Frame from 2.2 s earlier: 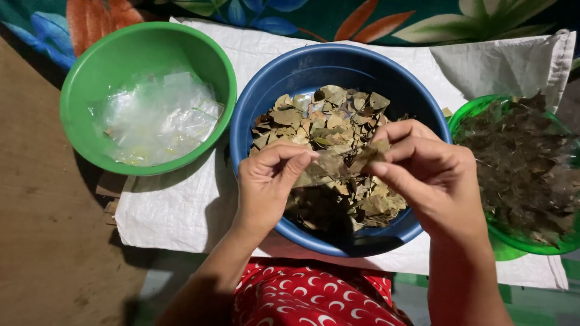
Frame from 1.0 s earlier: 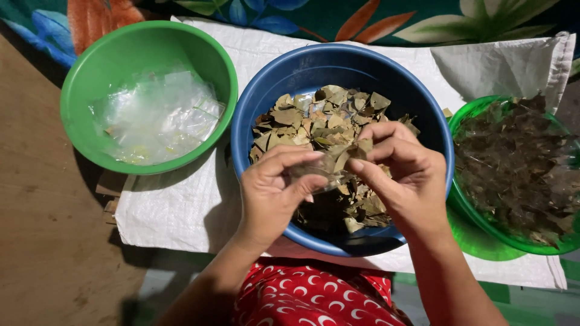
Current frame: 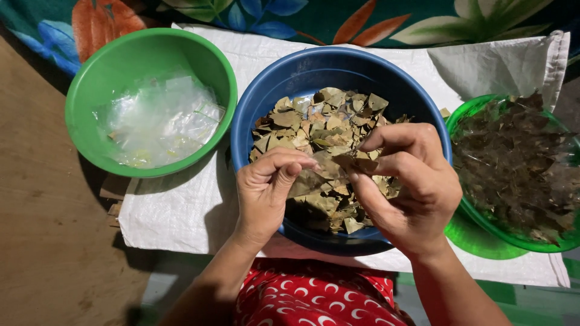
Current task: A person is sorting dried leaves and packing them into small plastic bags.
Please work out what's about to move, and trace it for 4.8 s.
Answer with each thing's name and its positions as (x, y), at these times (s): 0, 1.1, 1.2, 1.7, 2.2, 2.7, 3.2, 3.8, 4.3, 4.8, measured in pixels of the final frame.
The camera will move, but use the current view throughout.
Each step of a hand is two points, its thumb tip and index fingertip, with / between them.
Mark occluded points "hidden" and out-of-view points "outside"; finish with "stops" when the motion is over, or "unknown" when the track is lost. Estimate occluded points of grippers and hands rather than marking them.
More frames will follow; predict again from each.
small clear plastic bag: (314, 174) (311, 179) (312, 180) (314, 175) (311, 174) (309, 162) (274, 142) (285, 145) (313, 158) (311, 155)
bunch of dried leaf pieces: (355, 163) (343, 170) (339, 171) (325, 169) hidden hidden hidden hidden hidden hidden
dried leaf piece: hidden hidden hidden hidden hidden hidden hidden (327, 139) (349, 130) (324, 150)
left hand: (303, 167)/(311, 165) (299, 168)/(313, 169) (301, 169)/(311, 166) (318, 181)/(316, 167) (323, 180)/(279, 131) (312, 177)/(297, 131) (268, 143)/(271, 144) (279, 152)/(280, 135) (307, 167)/(312, 153) (302, 160)/(309, 150)
right hand: (351, 177)/(368, 179) (343, 181)/(357, 185) (340, 189)/(353, 188) (336, 191)/(322, 188) (344, 179)/(338, 176) (342, 169)/(334, 162) (312, 157)/(310, 154) (334, 142)/(335, 131) (359, 140)/(365, 129) (329, 187)/(327, 157)

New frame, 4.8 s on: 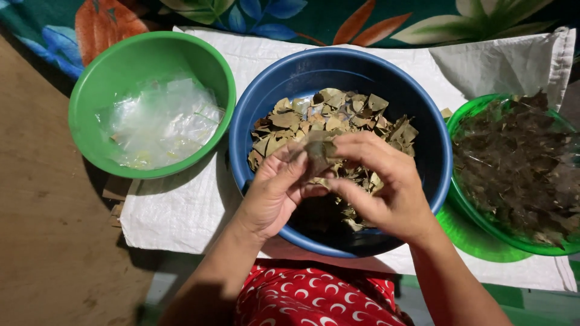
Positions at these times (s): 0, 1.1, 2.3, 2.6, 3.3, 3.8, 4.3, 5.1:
small clear plastic bag: (314, 154) (314, 159) (316, 174) (313, 176) (471, 157) hidden hidden hidden
dried leaf piece: (326, 149) (363, 131) (332, 167) hidden hidden hidden hidden hidden
left hand: (304, 160)/(311, 150) (320, 179)/(323, 153) (327, 185)/(331, 177) (330, 186)/(336, 173) (318, 189)/(325, 179) (326, 199)/(329, 188) (323, 197)/(327, 188) (287, 173)/(291, 161)
right hand: (332, 186)/(329, 156) (378, 138)/(384, 125) (347, 172)/(337, 166) (334, 175)/(351, 181) (518, 174)/(535, 158) (514, 195)/(518, 189) (490, 192)/(486, 177) (336, 197)/(322, 166)

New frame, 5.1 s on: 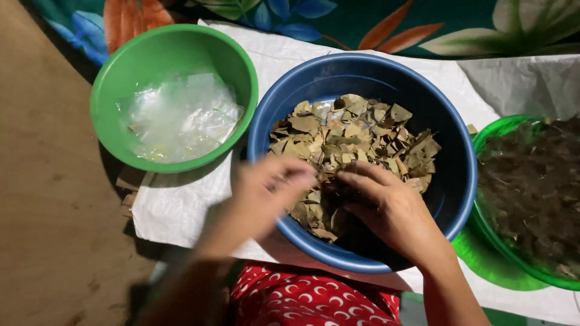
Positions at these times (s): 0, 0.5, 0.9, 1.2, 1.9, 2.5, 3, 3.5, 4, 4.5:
small clear plastic bag: hidden hidden hidden (162, 99) (326, 151) (349, 150) (355, 166) (369, 164) (371, 172) (367, 179)
bunch of dried leaf pieces: hidden hidden hidden (381, 192) (390, 179) (413, 173) (404, 172) (417, 153) (394, 154) hidden
left hand: (309, 183)/(313, 170) (180, 99)/(185, 99) (173, 102)/(165, 85) (151, 97)/(151, 92) (315, 140)/(327, 134) (344, 160)/(352, 148) (352, 169)/(348, 158) (365, 175)/(362, 167) (363, 179)/(360, 165) (360, 175)/(365, 167)
right hand: (354, 210)/(342, 177) (370, 220)/(363, 200) (392, 208)/(383, 188) (391, 207)/(385, 190) (391, 192)/(386, 175) (415, 185)/(417, 174) (414, 192)/(404, 169) (424, 170)/(436, 148) (410, 160)/(399, 154) (390, 177)/(385, 168)

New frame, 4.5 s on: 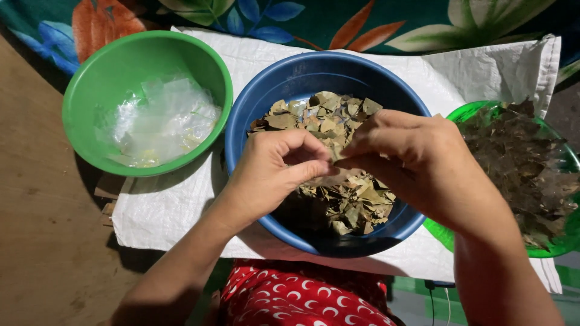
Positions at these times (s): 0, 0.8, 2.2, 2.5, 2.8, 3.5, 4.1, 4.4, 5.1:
small clear plastic bag: (332, 172) (327, 167) (309, 168) (318, 163) (323, 164) (323, 159) (322, 163) (323, 159) (270, 133)
bunch of dried leaf pieces: hidden hidden (368, 144) (369, 138) (369, 136) (354, 145) (335, 159) hidden hidden
left hand: (326, 169)/(330, 161) (325, 165)/(319, 143) (305, 153)/(314, 151) (308, 157)/(314, 145) (313, 156)/(318, 151) (312, 158)/(316, 148) (317, 158)/(316, 148) (332, 157)/(329, 135) (258, 127)/(261, 126)
right hand: (352, 168)/(346, 160) (340, 164)/(354, 139) (383, 140)/(386, 136) (377, 138)/(382, 132) (375, 141)/(385, 130) (361, 156)/(368, 147) (353, 174)/(345, 157) (337, 160)/(346, 156) (289, 162)/(285, 147)

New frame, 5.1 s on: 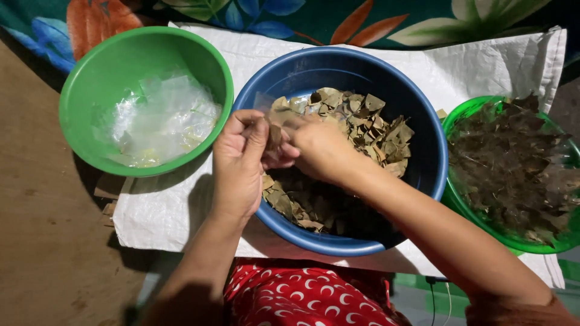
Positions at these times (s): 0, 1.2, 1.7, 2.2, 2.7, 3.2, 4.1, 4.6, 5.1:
small clear plastic bag: (272, 127) (302, 129) (306, 129) (307, 134) (274, 126) (282, 125) (300, 124) (300, 129) (307, 133)
dried leaf piece: hidden (351, 110) (345, 124) (319, 128) hidden hidden hidden hidden hidden
dried leaf piece: hidden hidden hidden hidden hidden (312, 124) (335, 115) (324, 122) (340, 116)
left hand: (260, 120)/(262, 120) (294, 131)/(296, 130) (298, 132)/(303, 127) (309, 144)/(307, 123) (267, 119)/(272, 116) (281, 126)/(278, 114) (302, 131)/(300, 118) (306, 137)/(301, 122) (308, 142)/(310, 112)
right hand: (292, 156)/(287, 142) (374, 123)/(376, 109) (377, 139)/(371, 121) (340, 137)/(334, 128) (305, 141)/(298, 137) (326, 126)/(321, 121) (353, 117)/(355, 108) (354, 117)/(332, 114) (366, 105)/(364, 99)

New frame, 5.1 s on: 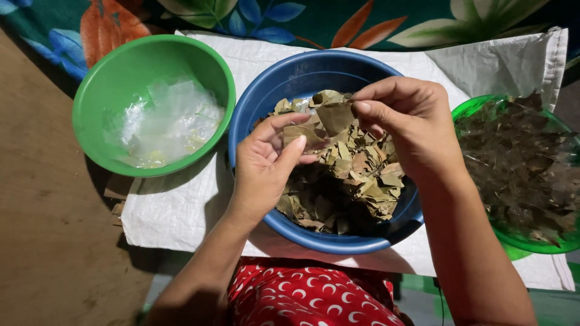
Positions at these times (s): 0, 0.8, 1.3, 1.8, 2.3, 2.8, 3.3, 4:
small clear plastic bag: (304, 135) (283, 125) (258, 130) (285, 135) (300, 139) (297, 142) (311, 146) (327, 154)
dried leaf piece: (335, 118) (317, 101) hidden hidden hidden hidden hidden hidden
dried leaf piece: hidden hidden hidden hidden hidden hidden (386, 130) (357, 141)
left hand: (305, 144)/(306, 115) (280, 130)/(282, 119) (252, 128)/(259, 127) (280, 127)/(289, 127) (289, 132)/(296, 131) (287, 129)/(298, 136) (306, 146)/(315, 138) (317, 157)/(328, 145)
right hand: (360, 106)/(359, 101) (328, 105)/(325, 98) (294, 132)/(285, 128) (348, 132)/(346, 132) (377, 162)/(362, 154) (370, 185)/(359, 172) (400, 140)/(389, 130) (375, 150)/(378, 144)

